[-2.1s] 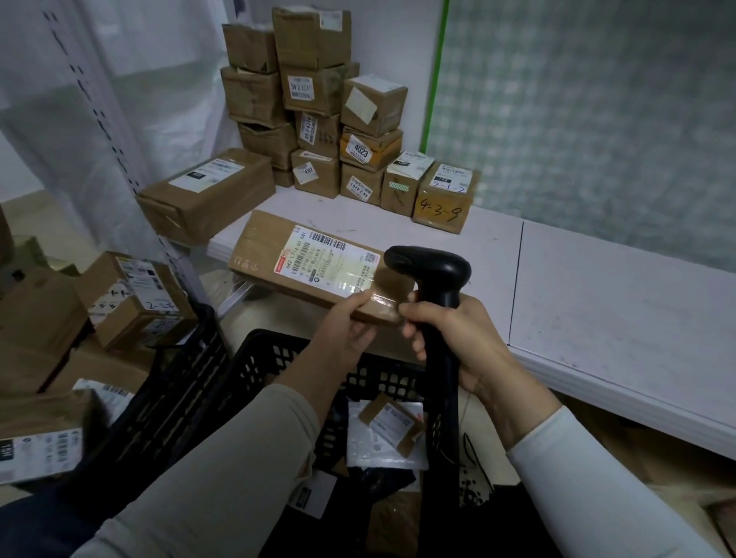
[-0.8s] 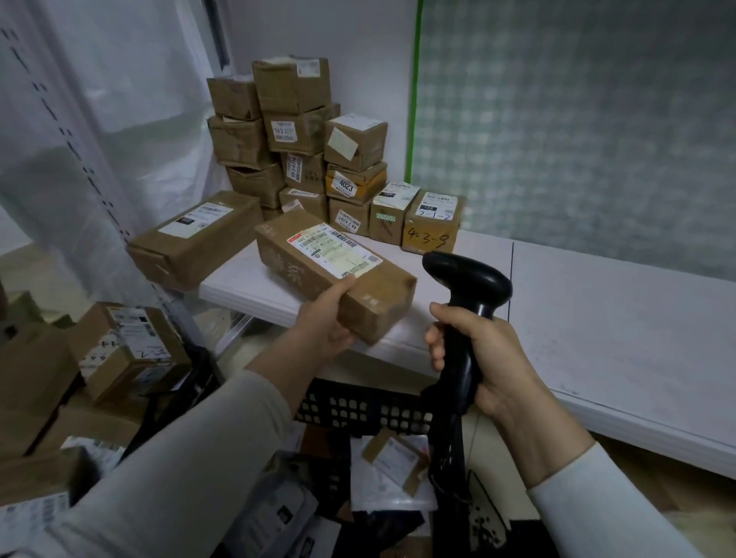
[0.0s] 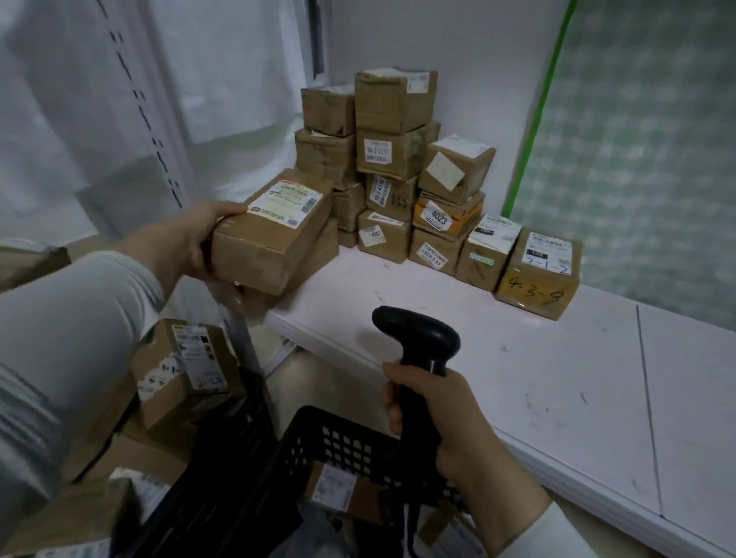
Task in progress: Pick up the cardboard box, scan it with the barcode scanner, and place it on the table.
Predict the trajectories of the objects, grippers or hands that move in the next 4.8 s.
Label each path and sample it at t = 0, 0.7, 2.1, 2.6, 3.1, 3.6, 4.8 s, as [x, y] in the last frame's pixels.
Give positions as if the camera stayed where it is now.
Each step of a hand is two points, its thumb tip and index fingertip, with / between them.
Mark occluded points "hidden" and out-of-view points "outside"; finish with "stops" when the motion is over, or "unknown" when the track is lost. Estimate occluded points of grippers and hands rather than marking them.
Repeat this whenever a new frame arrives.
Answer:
black barcode scanner: [421, 368] [385, 366] [420, 521] outside outside outside [400, 397]
narrow cardboard box with wraparound label: [345, 492] [345, 492] [353, 507] [331, 485] [323, 470] [319, 467] [232, 153]
left hand: [255, 211]/[255, 234] [250, 238]/[207, 210] [328, 516]/[326, 478] [277, 556]/[277, 477] outside/[247, 491] outside/[241, 488] [207, 177]/[176, 152]
right hand: [379, 371]/[389, 379] [349, 371]/[353, 377] [392, 532]/[394, 530] outside outside outside [352, 420]/[363, 411]

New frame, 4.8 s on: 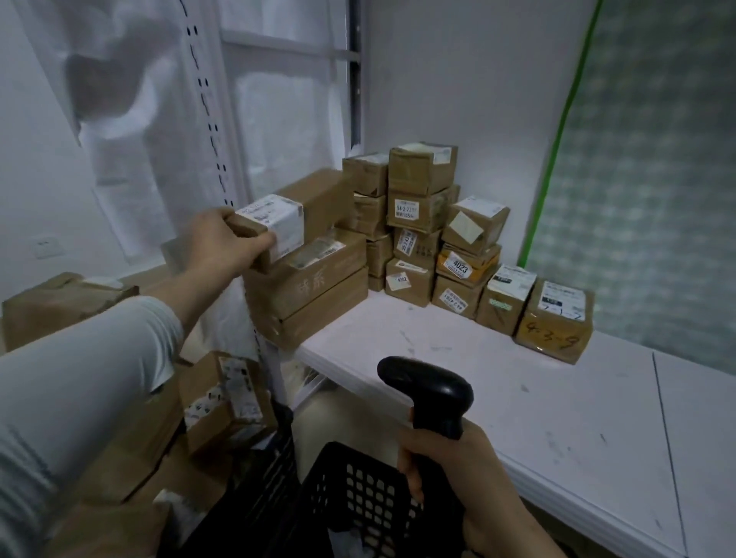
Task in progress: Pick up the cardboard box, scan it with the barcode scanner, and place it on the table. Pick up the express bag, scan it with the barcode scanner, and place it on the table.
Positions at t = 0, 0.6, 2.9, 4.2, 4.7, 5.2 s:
black barcode scanner: [435, 420] [424, 423] outside outside outside outside
narrow cardboard box with wraparound label: [293, 215] [301, 236] hidden [301, 228] stops
flat grey express bag: hidden hidden outside [336, 534] [339, 515] [382, 490]
left hand: [275, 234]/[252, 215] [292, 282]/[271, 232] outside [329, 454]/[320, 480] [335, 437]/[329, 449] [369, 419]/[360, 434]
right hand: [394, 439]/[402, 431] [383, 452]/[390, 440] outside outside outside outside

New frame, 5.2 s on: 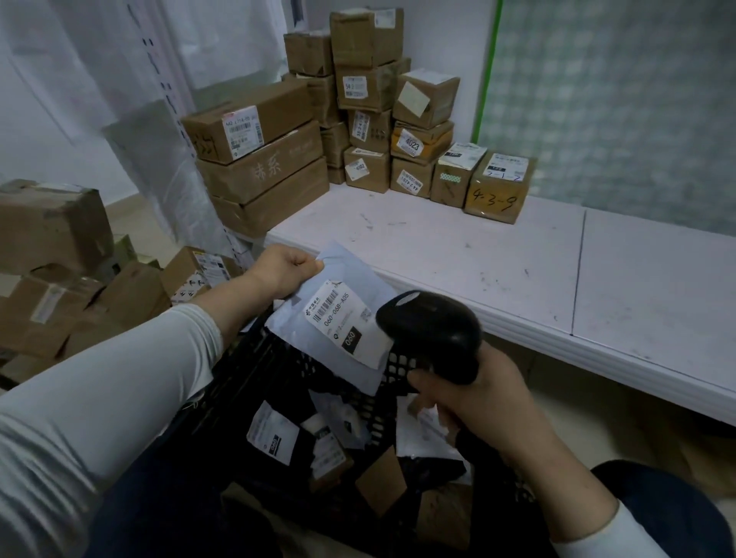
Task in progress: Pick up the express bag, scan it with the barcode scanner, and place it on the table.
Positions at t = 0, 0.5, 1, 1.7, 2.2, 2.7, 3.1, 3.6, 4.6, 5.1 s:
black barcode scanner: [439, 351] [696, 324] [734, 337] [512, 336] [403, 356] [392, 353] [454, 347] [592, 319] [536, 271] [564, 271]
flat grey express bag: [337, 316] [556, 274] [609, 280] [713, 309] stops
crumpled grey express bag: [342, 418] [342, 418] [342, 418] [342, 418] [342, 418] [328, 406] [358, 355] [474, 240] [444, 249] [466, 227]
left hand: [321, 264]/[316, 278] [549, 265]/[551, 263] [620, 314]/[622, 301] [420, 314]/[432, 311] unknown
right hand: [410, 373]/[424, 369] [634, 315]/[641, 316] [677, 328]/[694, 332] [480, 340]/[487, 342] [382, 368]/[387, 368] [371, 366]/[376, 365] [424, 358]/[428, 362] [545, 324]/[551, 324] [500, 274]/[507, 274] [521, 273]/[525, 282]

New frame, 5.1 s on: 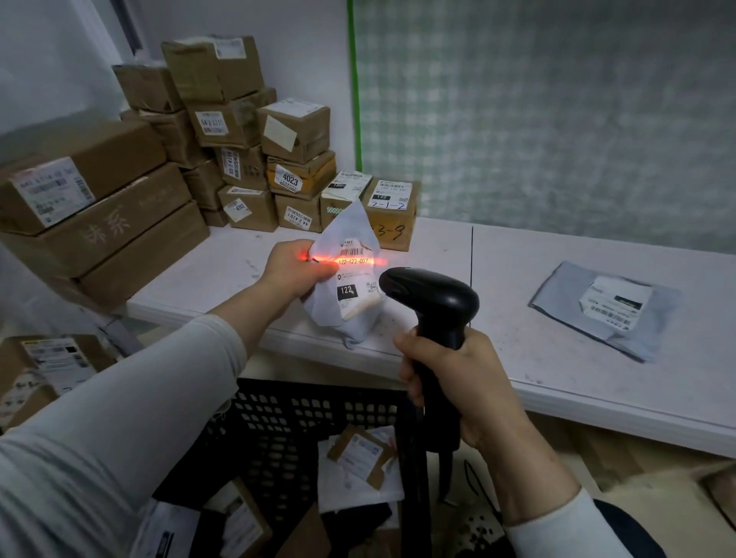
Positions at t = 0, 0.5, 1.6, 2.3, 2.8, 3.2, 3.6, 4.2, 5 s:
black barcode scanner: [437, 328] [453, 329] [698, 364] [342, 409] [271, 420] [282, 413] [339, 433] [461, 385] [447, 378]
crumpled grey express bag: [347, 274] [345, 274] [583, 264] [595, 297] stops
black express bag: [170, 533] [170, 533] hidden hidden [144, 529] [194, 513] [194, 489] [357, 317] [349, 320]
left hand: [339, 263]/[333, 253] [340, 267]/[336, 255] [581, 261]/[579, 258] [224, 430]/[238, 425] [198, 521]/[195, 487] [201, 494]/[201, 493] [201, 456]/[212, 446] [339, 295]/[350, 283] [348, 295]/[361, 278]
right hand: [394, 336]/[402, 344] [407, 338]/[415, 346] [638, 346]/[646, 341] [312, 433]/[319, 427] [247, 447]/[254, 442] [257, 439]/[265, 430] [306, 454]/[313, 459] [418, 392]/[420, 383] [407, 393]/[411, 392]

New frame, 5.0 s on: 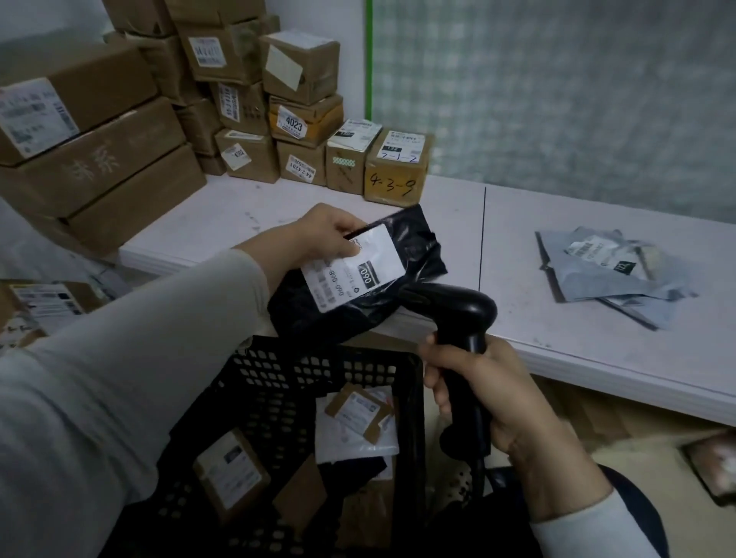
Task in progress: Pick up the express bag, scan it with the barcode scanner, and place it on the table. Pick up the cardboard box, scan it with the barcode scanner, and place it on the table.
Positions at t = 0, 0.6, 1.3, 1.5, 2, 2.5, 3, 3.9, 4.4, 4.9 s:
black barcode scanner: [460, 336] [443, 312] [409, 301] [419, 292] [446, 291] [456, 288] [551, 288] [417, 353] [334, 381] [308, 383]
black express bag: [357, 274] [351, 273] [304, 227] [309, 206] [314, 204] [318, 204] [396, 192] [600, 260] stops
left hand: [355, 250]/[368, 233] [335, 277]/[288, 322] [256, 214]/[257, 193] [264, 179]/[273, 161] [272, 171]/[282, 153] [276, 167]/[288, 154] [374, 149]/[391, 142] [322, 334]/[338, 310] [256, 428]/[249, 431] [268, 454]/[200, 494]
right hand: [416, 349]/[421, 349] [403, 324]/[407, 322] [368, 317]/[380, 319] [373, 306]/[385, 309] [395, 305]/[410, 312] [406, 300]/[420, 307] [498, 287]/[505, 293] [384, 379]/[393, 375] [314, 400]/[320, 402] [289, 403]/[293, 399]

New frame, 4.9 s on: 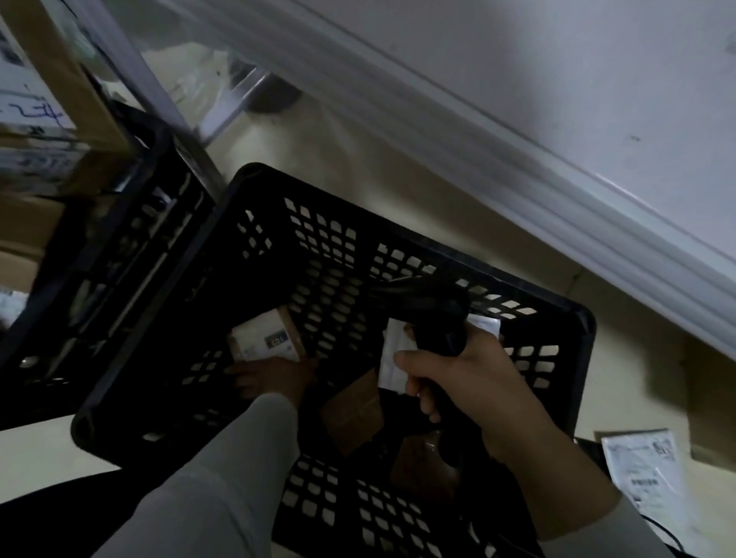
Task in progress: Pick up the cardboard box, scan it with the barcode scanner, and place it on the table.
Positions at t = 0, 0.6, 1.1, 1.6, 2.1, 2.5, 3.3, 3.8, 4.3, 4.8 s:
black barcode scanner: [435, 331] [574, 409] hidden hidden hidden hidden hidden hidden hidden hidden
small cardboard box labelled 102: [268, 345] [295, 302] hidden hidden hidden hidden hidden hidden hidden hidden
left hand: [321, 354]/[234, 374] [365, 345]/[209, 273] [711, 313]/outside outside/[640, 33] unknown
right hand: [393, 354]/[403, 350] [489, 456]/[489, 423] unknown

